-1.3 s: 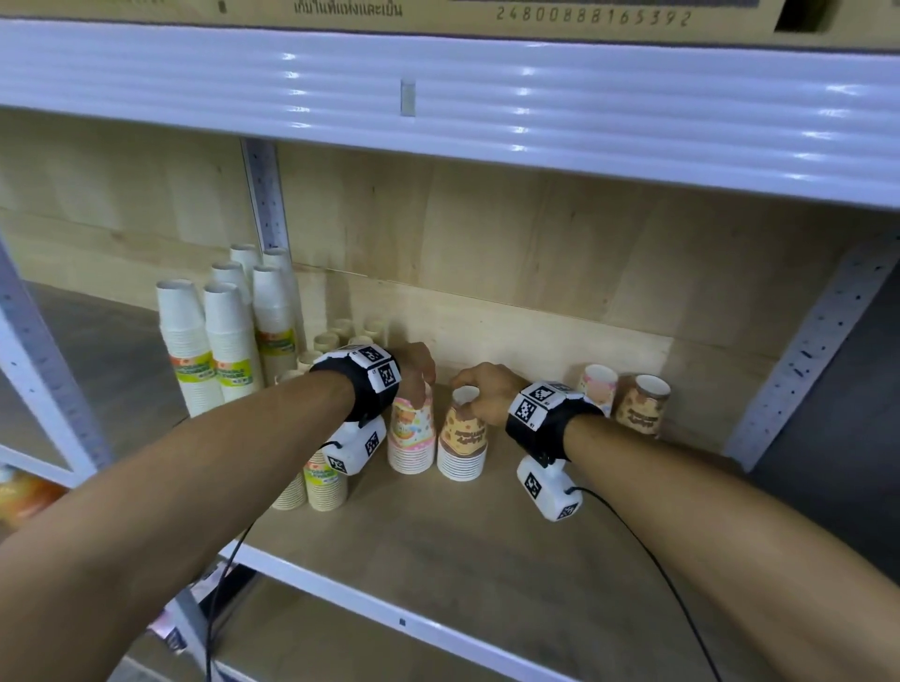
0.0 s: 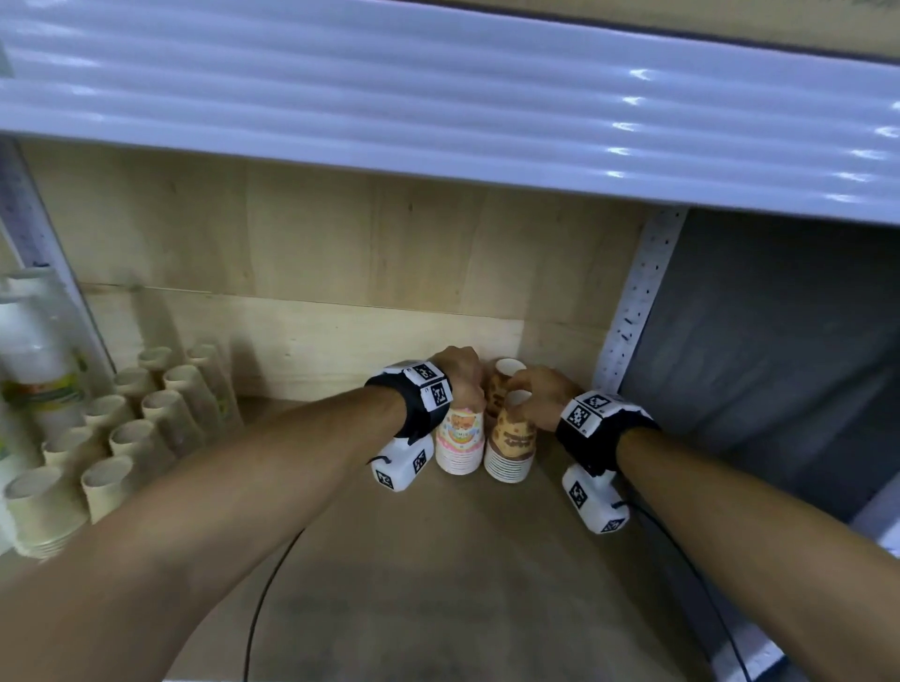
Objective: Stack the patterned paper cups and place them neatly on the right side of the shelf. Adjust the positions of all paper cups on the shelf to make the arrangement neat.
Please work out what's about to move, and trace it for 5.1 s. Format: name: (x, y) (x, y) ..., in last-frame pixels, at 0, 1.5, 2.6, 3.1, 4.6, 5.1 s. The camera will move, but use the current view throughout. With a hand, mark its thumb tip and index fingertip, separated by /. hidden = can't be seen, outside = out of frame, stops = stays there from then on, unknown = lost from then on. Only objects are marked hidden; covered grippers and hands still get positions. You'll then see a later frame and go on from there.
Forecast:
pink patterned cup stack: (460, 439) (428, 436) stops
brown patterned cup stack: (512, 440) (460, 449) stops
beige cup stack: (48, 512) (48, 512) outside (87, 549) (286, 365) (261, 370)
beige cup stack: (110, 487) (110, 487) outside (159, 529) (327, 373) (313, 379)
left hand: (481, 403)/(471, 389) (251, 388)/(261, 376) (57, 502)/(81, 468) (166, 448)/(179, 429) (322, 341)/(326, 338) (294, 332)/(298, 308)
right hand: (514, 402)/(508, 400) (288, 395)/(294, 374) (92, 499)/(106, 491) (203, 447)/(226, 422) (352, 336)/(357, 340) (322, 335)/(329, 324)

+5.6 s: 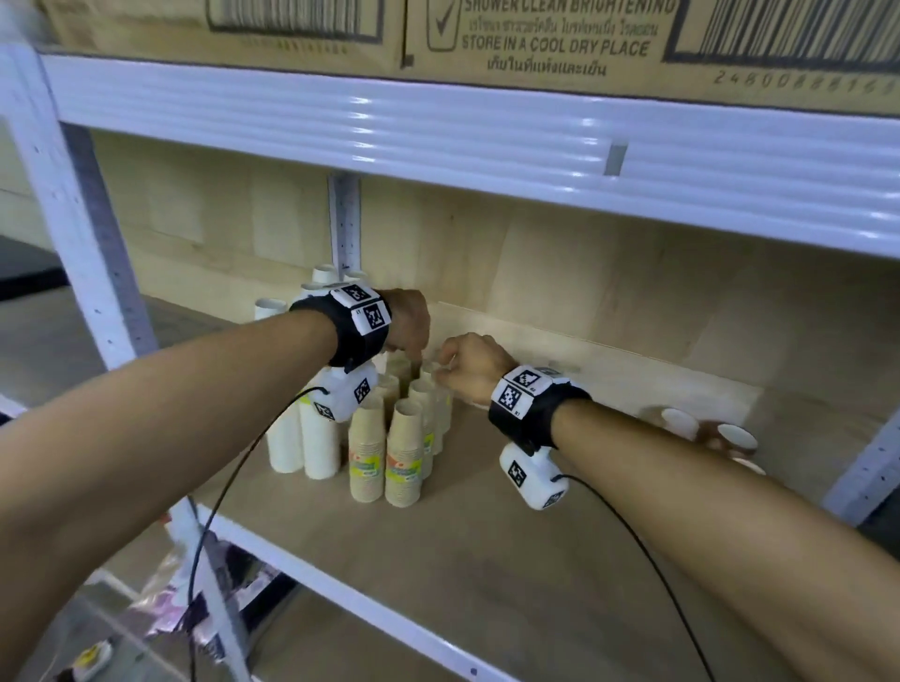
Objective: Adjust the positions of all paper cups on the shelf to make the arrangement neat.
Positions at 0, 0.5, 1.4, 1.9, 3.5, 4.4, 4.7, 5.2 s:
beige cup stack: (367, 450) (361, 456) (405, 456) (488, 418) (514, 371) stops
beige cup stack: (404, 454) (400, 463) (451, 460) (547, 436) (577, 384) stops
left hand: (414, 357)/(410, 347) (378, 412)/(374, 402) (426, 402)/(429, 395) (503, 382)/(509, 374) (525, 367)/(527, 351) (402, 372)/(403, 365) (386, 389)/(389, 383) (402, 388)/(400, 382)
right hand: (431, 376)/(434, 370) (392, 419)/(394, 416) (457, 409)/(456, 400) (554, 398)/(555, 388) (583, 362)/(587, 352) (413, 388)/(422, 380) (413, 393)/(417, 390) (420, 397)/(428, 394)

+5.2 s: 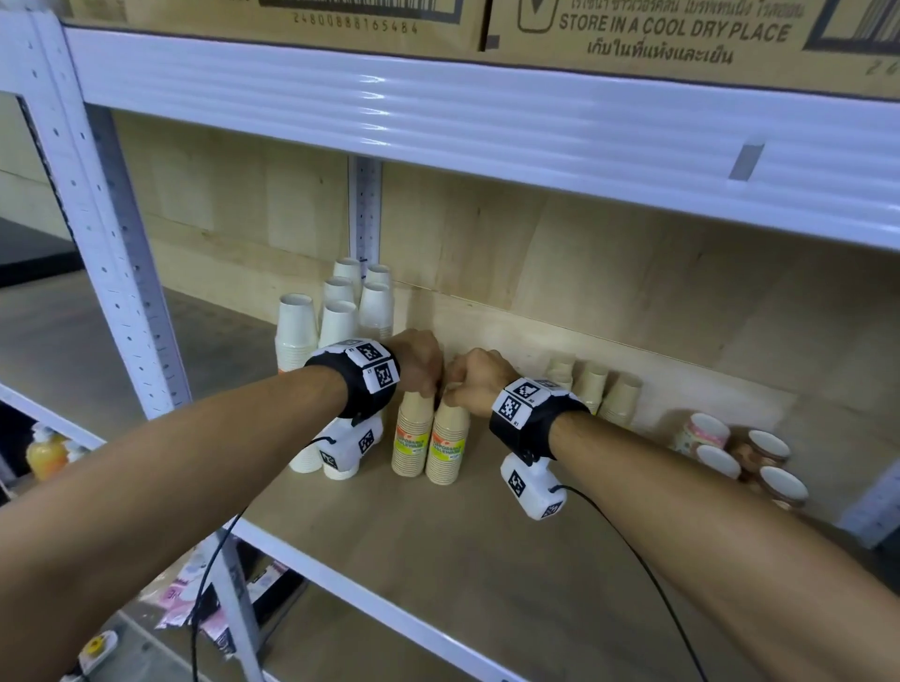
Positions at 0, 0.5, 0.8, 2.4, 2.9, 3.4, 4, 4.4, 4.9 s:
beige cup stack: (412, 435) (500, 435) (560, 437) hidden (592, 392) stops
beige cup stack: (447, 442) (536, 454) (596, 459) hidden (626, 408) stops
beige cup stack: hidden hidden hidden (423, 409) (424, 410) (425, 412) (493, 434) (540, 439) (543, 440)
beige cup stack: hidden hidden hidden (455, 406) (452, 414) (459, 418) (530, 448) (580, 458) (579, 454)
left hand: (431, 389)/(427, 382) (525, 394)/(531, 383) (585, 397)/(592, 389) (465, 345)/(463, 327) unknown
right hand: (449, 399)/(457, 396) (537, 410)/(545, 399) (598, 414)/(608, 408) (478, 353)/(484, 346) (450, 371)/(457, 379) (462, 380)/(456, 374) (530, 401)/(541, 396) (589, 415)/(591, 415) (590, 415)/(585, 411)

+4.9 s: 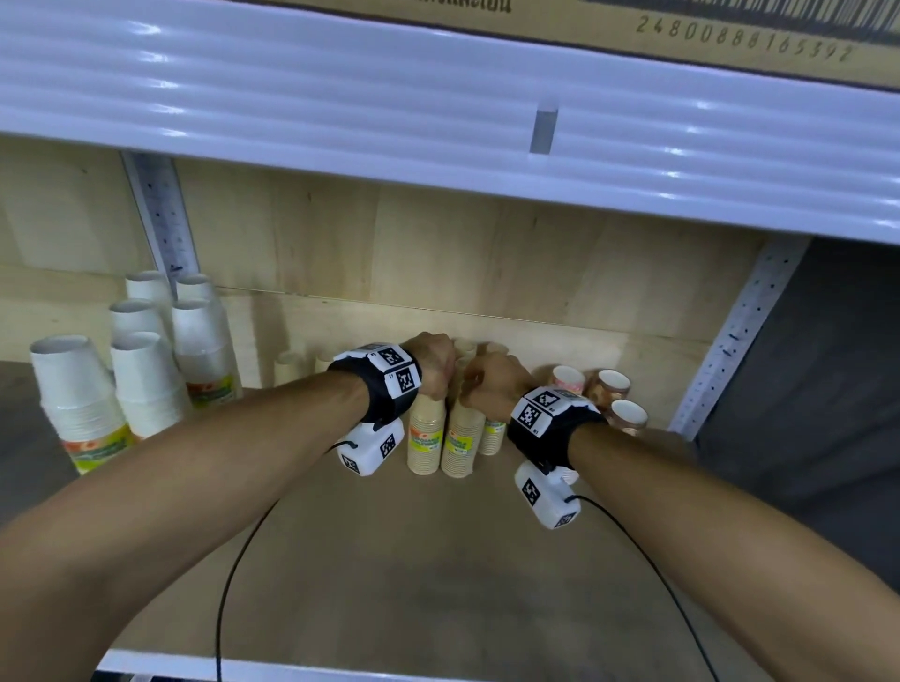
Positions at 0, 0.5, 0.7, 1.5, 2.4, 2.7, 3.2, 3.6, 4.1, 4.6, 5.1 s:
beige cup stack: (290, 368) (290, 368) (290, 368) (290, 368) (275, 410) (281, 434) (352, 483) (441, 480) (465, 467) stops
beige cup stack: hidden hidden (281, 427) (281, 427) (305, 406) (319, 430) (399, 489) (494, 494) (511, 458) (500, 444) (498, 443)
left hand: (439, 390)/(441, 378) (438, 376)/(437, 371) (426, 354)/(420, 344) (314, 340)/(307, 303) (297, 367)/(301, 362) (302, 381)/(307, 381) (372, 421)/(375, 405) (450, 427)/(456, 413) (471, 429)/(479, 416) (474, 427)/(485, 413) (480, 413)/(483, 395)
right hand: (465, 396)/(460, 393) (456, 380)/(460, 372) (436, 362)/(441, 355) (326, 356)/(333, 320) (327, 369)/(319, 358) (343, 385)/(327, 371) (405, 415)/(394, 402) (486, 424)/(482, 417) (515, 406)/(504, 399) (510, 390)/(498, 385) (497, 391)/(496, 379)

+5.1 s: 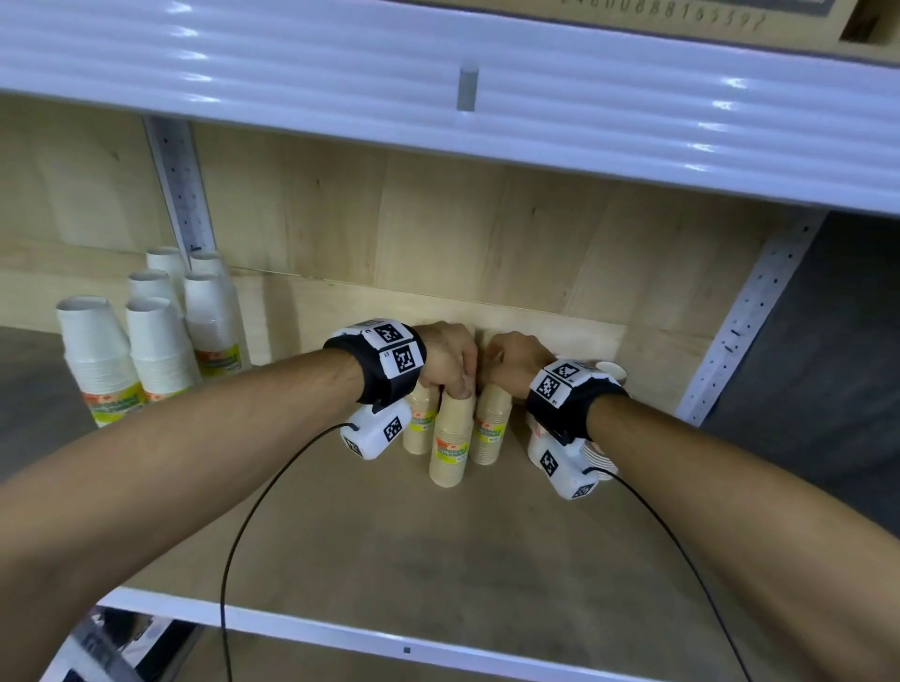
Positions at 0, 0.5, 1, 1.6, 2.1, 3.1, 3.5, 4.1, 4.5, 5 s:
tall white cup stack: (101, 366) (101, 366) (101, 366) (107, 412) (152, 399) (312, 313) (317, 315) (312, 311) (291, 258) (291, 258)
tall white cup stack: (163, 353) (163, 353) (163, 353) (102, 415) (142, 403) (320, 310) (326, 307) (319, 304) (295, 250) (295, 250)
left hand: (469, 391)/(474, 375) (364, 294)/(368, 271) (121, 281)/(123, 255) (104, 339)/(103, 312) (163, 314)/(165, 294) (321, 267)/(335, 243) (330, 265)/(343, 245) (323, 253)/(333, 225) (293, 222)/(295, 192) (177, 197)/(175, 200)
right hand: (487, 372)/(488, 361) (383, 314)/(385, 298) (159, 290)/(196, 277) (120, 332)/(146, 320) (185, 322)/(205, 316) (355, 273)/(367, 252) (362, 271)/(374, 252) (367, 264)/(382, 238) (342, 243)/(365, 218) (197, 255)/(242, 243)

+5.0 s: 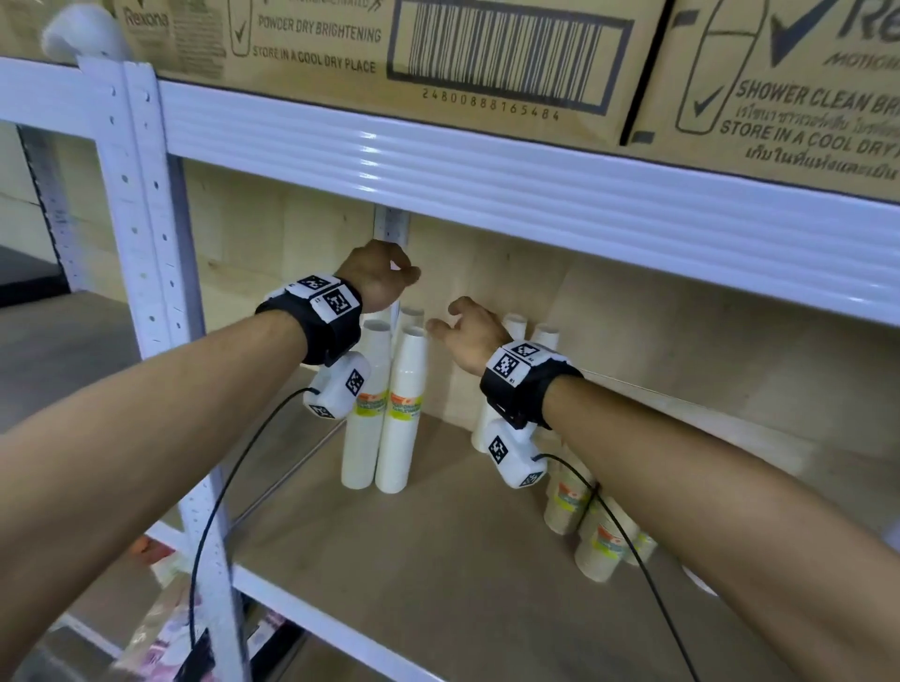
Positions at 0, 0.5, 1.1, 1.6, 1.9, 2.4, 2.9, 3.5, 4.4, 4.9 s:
tall white cup stack: (366, 406) (365, 406) (390, 405) (475, 396) (493, 392) (493, 396) (493, 395) (505, 345) stops
tall white cup stack: (402, 411) (401, 411) (425, 414) (509, 411) (525, 408) (524, 408) (524, 406) (536, 361) stops
tall white cup stack: (376, 313) (376, 313) (376, 313) (376, 313) (376, 313) (376, 313) (376, 313) (376, 313) (367, 375) (367, 375)
tall white cup stack: (411, 318) (411, 318) (411, 318) (411, 318) (411, 318) (411, 318) (411, 318) (411, 318) (397, 377) (399, 378)
left hand: (419, 267)/(409, 267) (394, 346)/(378, 325) (423, 345)/(410, 337) (507, 344)/(493, 336) (520, 346)/(511, 336) (519, 350)/(514, 335) (523, 342)/(513, 319) (459, 265)/(441, 271) (387, 326)/(371, 307) (389, 328)/(374, 314)
right hand: (426, 317)/(451, 307) (392, 351)/(409, 341) (425, 350)/(445, 347) (512, 353)/(529, 340) (532, 356)/(549, 345) (529, 356)/(545, 339) (528, 350)/(549, 338) (478, 293)/(502, 281) (392, 331)/(410, 320) (393, 333)/(411, 324)

